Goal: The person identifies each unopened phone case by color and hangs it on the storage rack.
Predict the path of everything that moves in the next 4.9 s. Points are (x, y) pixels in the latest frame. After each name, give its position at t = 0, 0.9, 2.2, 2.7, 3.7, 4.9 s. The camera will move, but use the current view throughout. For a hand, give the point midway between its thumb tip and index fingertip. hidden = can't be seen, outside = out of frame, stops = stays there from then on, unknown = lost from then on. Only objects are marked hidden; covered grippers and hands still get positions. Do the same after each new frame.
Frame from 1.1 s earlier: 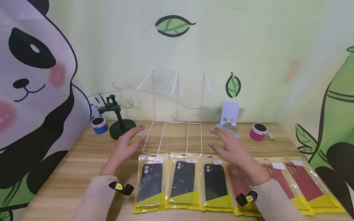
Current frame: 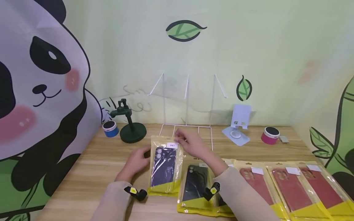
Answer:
black phone case in yellow pouch: (165, 166) (185, 111) (189, 93) stops
black phone case in yellow pouch: (195, 185) (195, 185) (195, 185) (197, 180) (197, 166) (188, 124)
left hand: (155, 148) (159, 148) (160, 149) (160, 149) (162, 147) unknown
right hand: (174, 137) (191, 92) (199, 157) (201, 152) (205, 141) (194, 98)

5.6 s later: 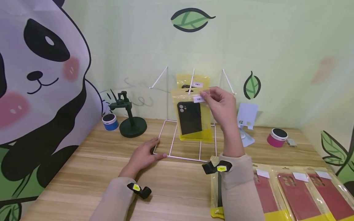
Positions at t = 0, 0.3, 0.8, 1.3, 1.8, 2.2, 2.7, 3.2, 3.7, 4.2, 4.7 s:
black phone case in yellow pouch: (191, 116) (183, 109) (184, 111) (188, 107) (190, 105) (191, 105) (189, 105) (189, 105) (189, 105) (189, 105) hidden
black phone case in yellow pouch: (218, 190) (218, 190) (218, 190) (218, 190) (218, 190) (218, 190) (218, 190) (228, 189) (224, 167) (197, 142) (192, 121)
right hand: (197, 95) (191, 102) (191, 108) (194, 105) (199, 106) (200, 108) (220, 154) (221, 158) (228, 136) (203, 111) (196, 98)

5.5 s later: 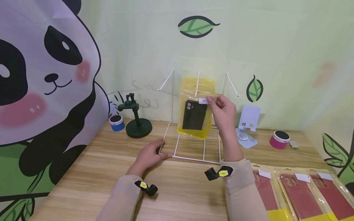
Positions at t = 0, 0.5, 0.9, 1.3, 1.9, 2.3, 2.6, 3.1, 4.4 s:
red phone case in yellow pouch: (265, 193) (265, 193) (265, 193) (265, 193) (258, 194) (257, 187) (255, 170) (258, 152) (239, 120)
right hand: (203, 97) (209, 102) (222, 130) (253, 164) (253, 168) (253, 156) (255, 147) (257, 122) (243, 97)

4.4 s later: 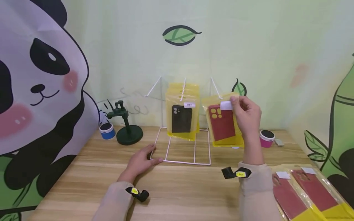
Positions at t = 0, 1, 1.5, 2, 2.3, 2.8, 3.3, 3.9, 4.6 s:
red phone case in yellow pouch: (223, 122) (215, 112) (217, 111) (220, 115) stops
red phone case in yellow pouch: (287, 197) (287, 197) (287, 197) (287, 197) (295, 200) (288, 200) (274, 197) (251, 193) (247, 185)
right hand: (226, 99) (224, 100) (227, 100) (252, 138) (267, 169) (263, 170) (252, 170) (238, 166) (239, 158)

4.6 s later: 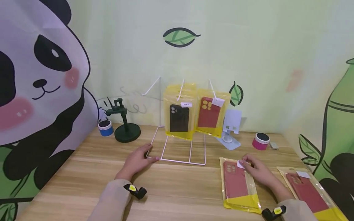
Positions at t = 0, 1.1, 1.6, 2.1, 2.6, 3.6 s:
red phone case in yellow pouch: (237, 184) (237, 170) (223, 121) (218, 120) (220, 120) (212, 117)
right hand: (234, 158) (234, 141) (232, 95) (224, 96) (224, 97) (220, 99)

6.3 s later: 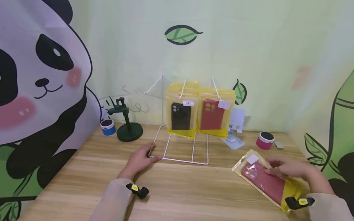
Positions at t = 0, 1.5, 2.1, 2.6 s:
red phone case in yellow pouch: hidden (231, 122) (229, 123) (222, 121)

